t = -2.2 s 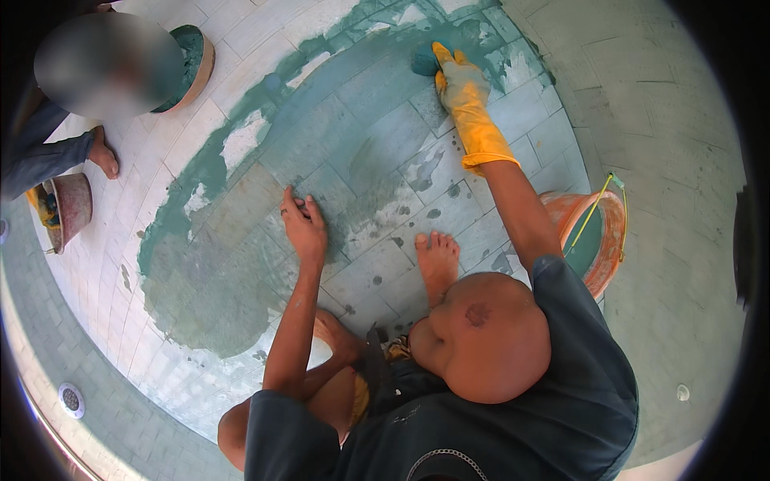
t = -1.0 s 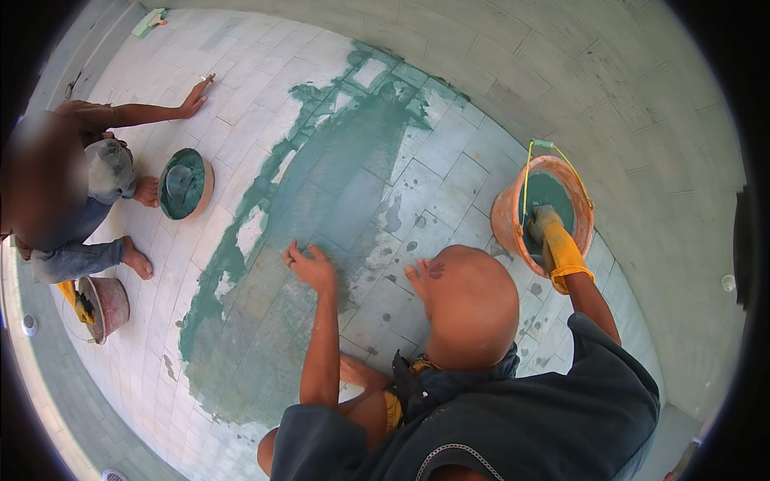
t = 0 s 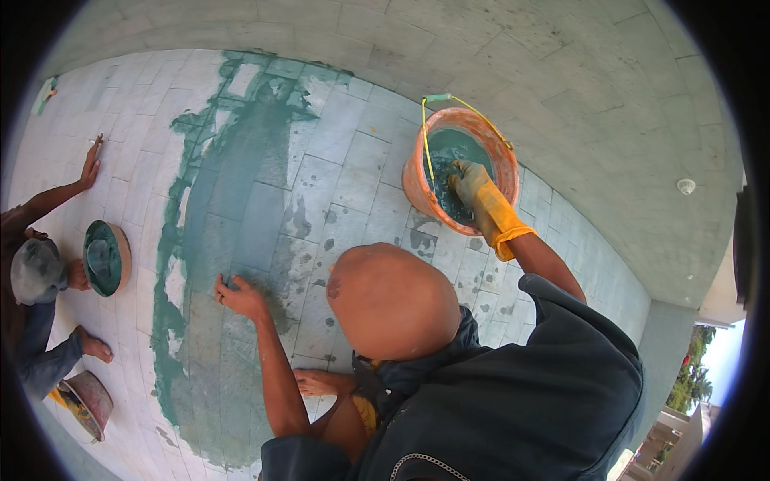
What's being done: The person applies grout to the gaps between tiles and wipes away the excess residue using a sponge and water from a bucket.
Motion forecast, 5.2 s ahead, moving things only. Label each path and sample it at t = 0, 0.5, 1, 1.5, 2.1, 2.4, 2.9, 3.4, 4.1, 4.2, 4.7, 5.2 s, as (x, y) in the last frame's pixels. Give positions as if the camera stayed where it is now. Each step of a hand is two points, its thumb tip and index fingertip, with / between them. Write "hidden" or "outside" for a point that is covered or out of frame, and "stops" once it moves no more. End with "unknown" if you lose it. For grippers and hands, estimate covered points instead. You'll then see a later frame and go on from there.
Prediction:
blue sponge: (456, 177) (469, 163) (466, 156) (467, 159) (472, 155) (469, 150) (400, 146) (252, 270) (233, 233) (231, 200) (214, 309) (198, 183)
left hand: (232, 277)/(218, 275) (234, 276)/(220, 275) (233, 277)/(219, 276) (235, 278)/(220, 276) (235, 274)/(222, 272) (235, 266)/(219, 263) (279, 212)/(279, 194) (236, 278)/(251, 267) (233, 316)/(213, 311) (236, 318)/(216, 313) (256, 322)/(236, 335) (259, 310)/(236, 321)
right hand: (452, 179)/(446, 172) (461, 155)/(464, 155) (462, 156)/(460, 153) (460, 159)/(458, 156) (462, 150)/(465, 153) (475, 132)/(462, 130) (409, 122)/(377, 112) (259, 275)/(234, 258) (244, 228)/(219, 225) (244, 193)/(221, 188) (222, 296)/(197, 293) (209, 178)/(188, 172)

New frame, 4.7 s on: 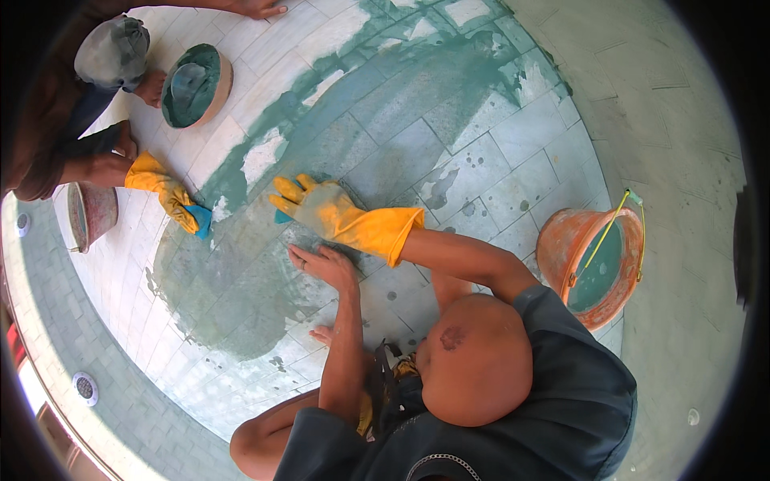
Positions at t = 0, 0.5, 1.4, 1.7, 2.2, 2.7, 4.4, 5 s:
blue sponge: (288, 210) (353, 74) (350, 63) (469, 22) (325, 121) (384, 89) (428, 104) (447, 80)
left hand: (320, 245)/(290, 244) (332, 238)/(301, 233) (386, 218)/(368, 198) (391, 214)/(376, 192) unknown
right hand: (305, 203)/(279, 184) (369, 76)/(350, 56) (359, 68)/(341, 47) (467, 30)/(465, 9) (329, 120)/(320, 87) (390, 96)/(402, 60) (443, 114)/(415, 86) (450, 97)/(446, 64)

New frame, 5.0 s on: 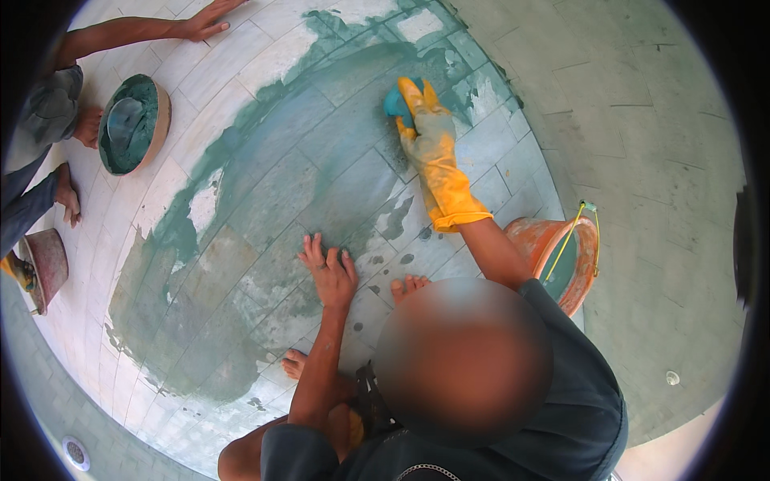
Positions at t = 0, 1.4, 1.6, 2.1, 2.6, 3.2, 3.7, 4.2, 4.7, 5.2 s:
blue sponge: (403, 102) (534, 183) (600, 244) (547, 247) (548, 246) (565, 251) (586, 263) (593, 276) (536, 216) (370, 173)
left hand: (342, 252)/(335, 244) (343, 247)/(336, 239) (344, 243)/(335, 232) (355, 206)/(338, 189) (341, 182)/(340, 164) (353, 293)/(349, 279) (360, 338)/(360, 323) (356, 363)/(360, 347) (330, 335)/(334, 315) (294, 310)/(299, 297)
right hand: (405, 119)/(402, 85) (557, 176)/(541, 142) (609, 246)/(604, 223) (541, 253)/(543, 236) (544, 248)/(542, 238) (559, 246)/(554, 249) (581, 251)/(574, 260) (611, 254)/(590, 244) (544, 204)/(520, 164) (381, 191)/(360, 158)

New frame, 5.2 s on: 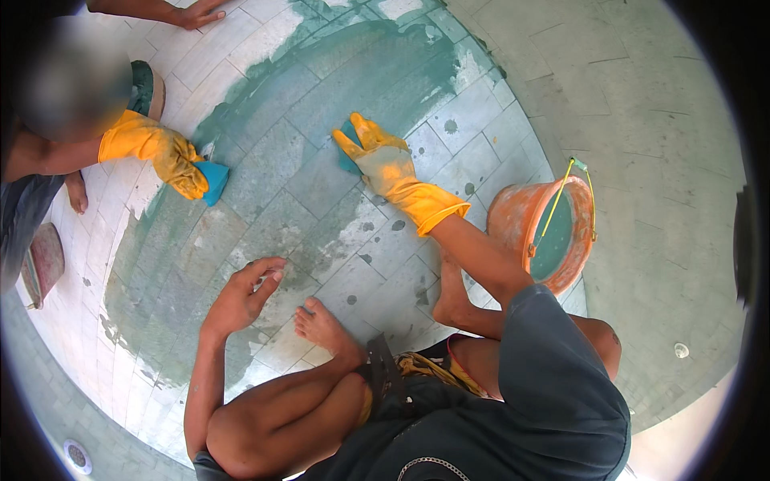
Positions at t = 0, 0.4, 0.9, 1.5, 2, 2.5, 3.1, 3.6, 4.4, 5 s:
blue sponge: (353, 144) (373, 120) (309, 148) (334, 108) (397, 75) (411, 79) (370, 133) (430, 49) (421, 65) (428, 54)
left hand: (279, 278)/(284, 266) (247, 288)/(250, 273) (269, 289)/(273, 280) (266, 306)/(268, 297) (266, 285)/(268, 282) (259, 285)/(262, 285) (255, 273)/(259, 269) (254, 271)/(259, 269) (245, 267)/(252, 276) (243, 267)/(252, 276)
right hand: (364, 162)/(342, 130) (390, 132)/(365, 102) (323, 163)/(304, 124) (348, 119)/(321, 92) (398, 92)/(399, 54) (425, 91)/(411, 59) (389, 139)/(377, 104) (434, 60)/(426, 30) (419, 75)/(436, 49) (429, 59)/(438, 44)

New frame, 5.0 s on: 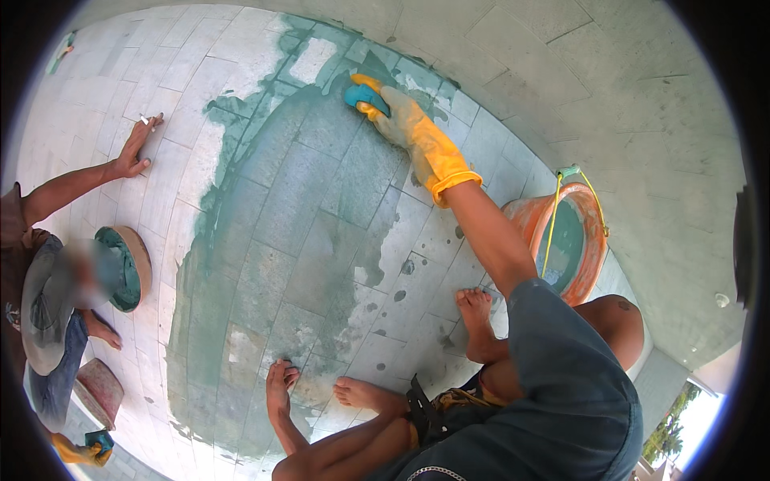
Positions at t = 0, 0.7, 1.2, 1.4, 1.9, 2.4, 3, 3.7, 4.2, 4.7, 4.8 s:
blue sponge: (366, 100) (408, 106) (433, 85) (417, 75) (308, 91) (417, 98) (265, 151) (254, 123) (236, 267) (242, 146) (229, 183)
left hand: (278, 360)/(289, 363) (279, 354)/(292, 355) (281, 355)/(293, 357) (286, 357)/(294, 358) (286, 358)/(296, 361) (285, 359)/(294, 364) (284, 358)/(294, 365) (294, 362)/(300, 364) (299, 360)/(300, 355) stops
right hand: (368, 107)/(372, 83) (419, 77)/(438, 54) (430, 102)/(451, 76) (410, 92)/(435, 74) (315, 109)/(324, 81) (419, 113)/(439, 87) (280, 172)/(274, 131) (271, 135)/(261, 106) (258, 267)/(230, 247) (257, 171)/(254, 143) (250, 198)/(240, 172)

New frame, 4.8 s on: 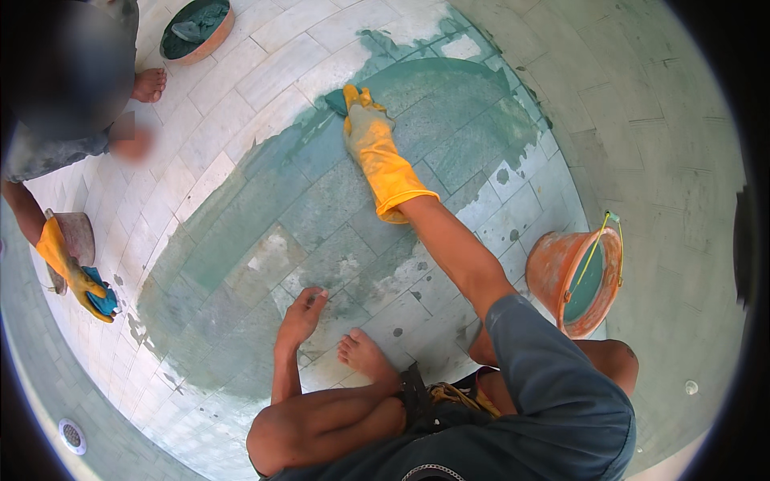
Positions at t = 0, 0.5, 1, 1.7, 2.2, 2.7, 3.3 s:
blue sponge: (340, 102) (321, 210) (625, 238) (581, 266) (580, 268) (568, 269) (566, 285)
right hand: (352, 124)/(355, 99) (345, 210)/(330, 182) (622, 248)/(614, 222) (582, 265)/(579, 254) (578, 261)/(582, 252) (559, 276)/(576, 241) (565, 290)/(574, 255)

